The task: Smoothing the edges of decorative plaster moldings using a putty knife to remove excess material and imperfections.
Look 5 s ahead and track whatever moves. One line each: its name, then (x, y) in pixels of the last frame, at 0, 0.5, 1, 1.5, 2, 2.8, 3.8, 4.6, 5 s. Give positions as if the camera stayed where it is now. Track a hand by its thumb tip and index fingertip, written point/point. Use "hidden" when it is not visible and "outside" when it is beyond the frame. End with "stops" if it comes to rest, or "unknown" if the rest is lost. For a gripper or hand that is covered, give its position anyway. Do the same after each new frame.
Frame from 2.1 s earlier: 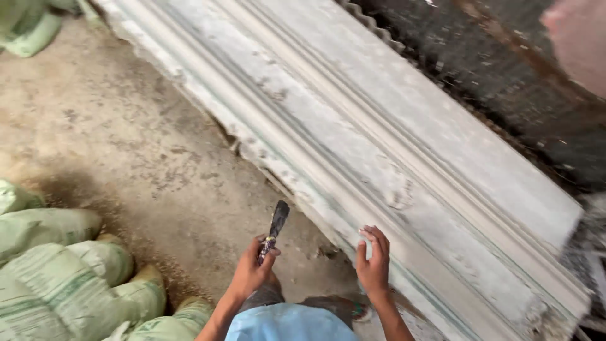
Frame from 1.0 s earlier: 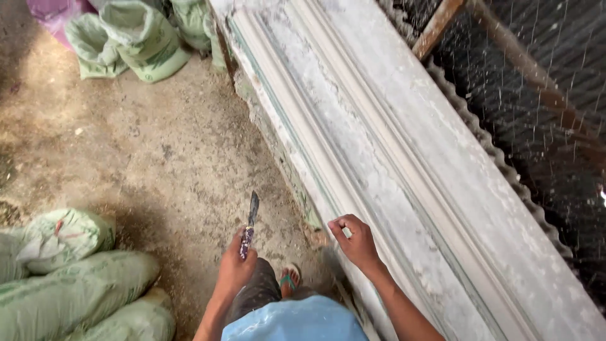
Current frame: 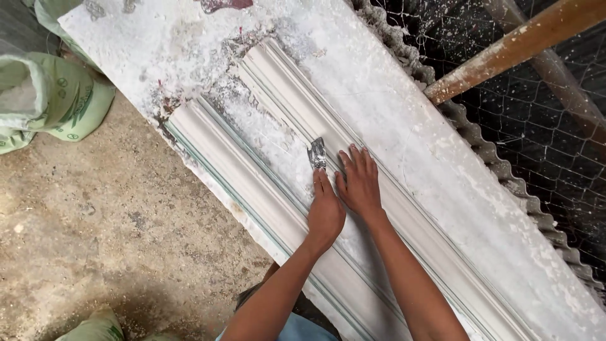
plaster-speckled putty knife with purple handle: (319, 166) (309, 146) (286, 118) (277, 108) (249, 79) (300, 164) (283, 134) (292, 132) (368, 219)
left hand: (333, 200)/(322, 171) (322, 180)/(310, 153) (301, 155)/(286, 125) (288, 141)/(278, 118) (260, 112)/(248, 85) (304, 185)/(289, 155) (262, 136)/(277, 135) (266, 130)/(280, 135) (346, 220)/(356, 223)
right hand: (337, 172)/(340, 152) (339, 166)/(337, 146) (339, 164)/(335, 145) (339, 164)/(335, 144) (340, 163)/(336, 144) (350, 170)/(346, 151) (347, 295)/(381, 291) stops

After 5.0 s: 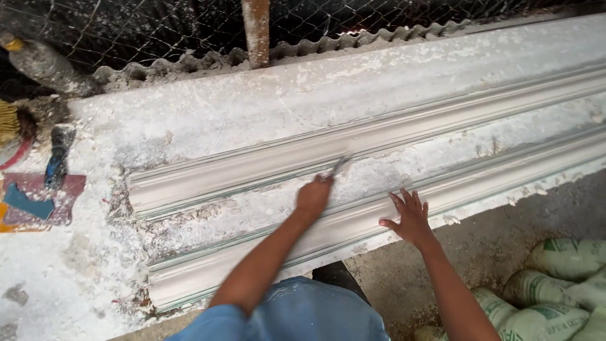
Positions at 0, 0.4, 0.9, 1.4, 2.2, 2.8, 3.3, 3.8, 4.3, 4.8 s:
plaster-speckled putty knife with purple handle: (332, 172) (316, 178) (348, 167) (440, 145) (505, 126) (579, 106) (585, 102) outside outside outside
left hand: (324, 191)/(330, 183) (308, 195)/(312, 187) (342, 181)/(344, 176) (432, 156)/(432, 153) (501, 138)/(500, 133) (568, 122)/(571, 116) (583, 115)/(582, 110) outside outside outside
right hand: (378, 222)/(390, 195) (376, 221)/(388, 195) (378, 221)/(392, 192) (472, 194)/(486, 170) (515, 180)/(523, 162) outside outside outside outside outside

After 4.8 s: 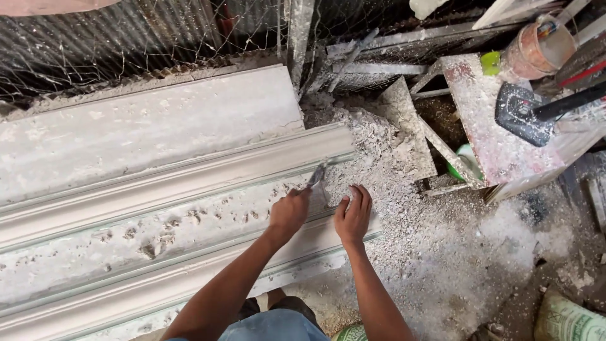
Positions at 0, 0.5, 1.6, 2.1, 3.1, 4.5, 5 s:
plaster-speckled putty knife with purple handle: (312, 183) (360, 147) (277, 115) (245, 160) (220, 231) (105, 300) outside
left hand: (303, 202)/(311, 193) (350, 164)/(363, 143) (274, 115)/(275, 114) (238, 172)/(229, 151) (214, 247)/(211, 232) (102, 317)/(109, 299) outside
right hand: (348, 197)/(349, 187) (356, 201)/(361, 191) (354, 199)/(354, 190) (342, 197)/(344, 187) (318, 170)/(328, 174) (240, 208)/(247, 209) outside

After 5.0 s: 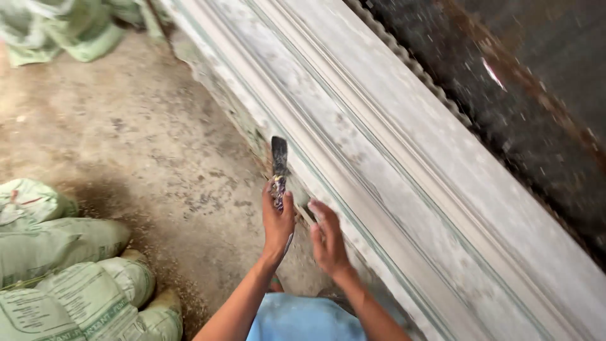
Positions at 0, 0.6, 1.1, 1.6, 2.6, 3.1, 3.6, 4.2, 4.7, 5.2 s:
plaster-speckled putty knife with purple handle: (278, 175) (156, 96) (173, 5) outside outside outside outside outside outside outside
left hand: (284, 193)/(272, 180) (164, 102)/(158, 106) (172, 4)/(171, 18) outside outside outside outside outside outside outside/(285, 2)
right hand: (317, 225)/(308, 205) (189, 139)/(175, 122) (199, 39)/(213, 42) outside outside outside outside outside (301, 78)/(318, 104) (302, 56)/(320, 85)

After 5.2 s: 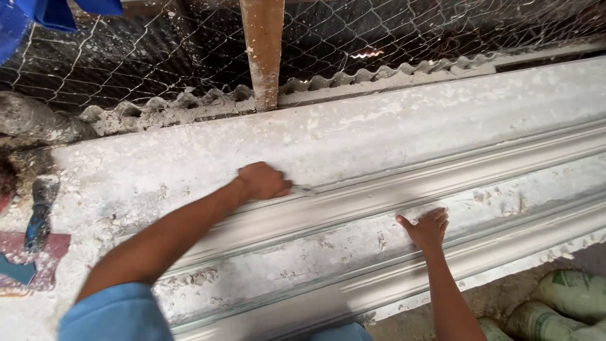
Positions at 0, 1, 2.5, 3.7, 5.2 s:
plaster-speckled putty knife with purple handle: (292, 189) (262, 198) (492, 139) (483, 144) (562, 126)
left hand: (289, 194)/(288, 187) (257, 201)/(260, 192) (491, 140)/(479, 136) (476, 149)/(491, 142) (565, 130)/(554, 129)
right hand: (397, 212)/(443, 208) (398, 212)/(437, 202) (582, 176)/(582, 170) (605, 163)/outside outside

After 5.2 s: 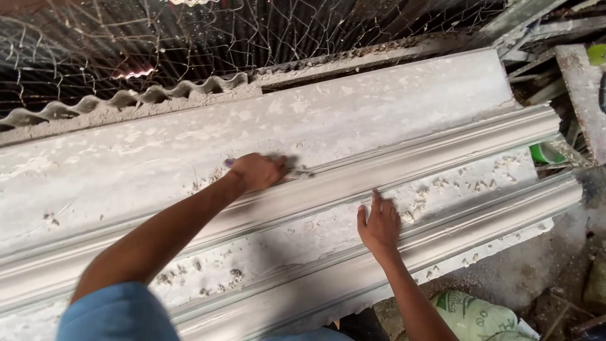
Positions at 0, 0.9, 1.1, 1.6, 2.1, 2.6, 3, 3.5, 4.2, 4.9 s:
plaster-speckled putty knife with purple handle: (287, 171) (393, 143) (380, 147) (506, 114) (536, 104) (502, 81) (518, 68) (500, 81) (516, 63) (393, 266)
left hand: (283, 178)/(284, 173) (393, 149)/(385, 144) (376, 155)/(375, 148) (500, 115)/(498, 117) (535, 105)/(524, 112) (510, 77)/(487, 68) (511, 71)/(520, 60) (481, 86)/(510, 78) (504, 78)/(503, 75) (411, 266)/(403, 276)
right hand: (361, 209)/(376, 191) (445, 190)/(452, 174) (507, 176)/(517, 165) (526, 161)/(534, 151) (531, 154)/(531, 150) (556, 155)/(546, 150) (547, 161)/(539, 157) (550, 172)/(543, 167) (563, 176)/(557, 169) (458, 207)/(448, 199)

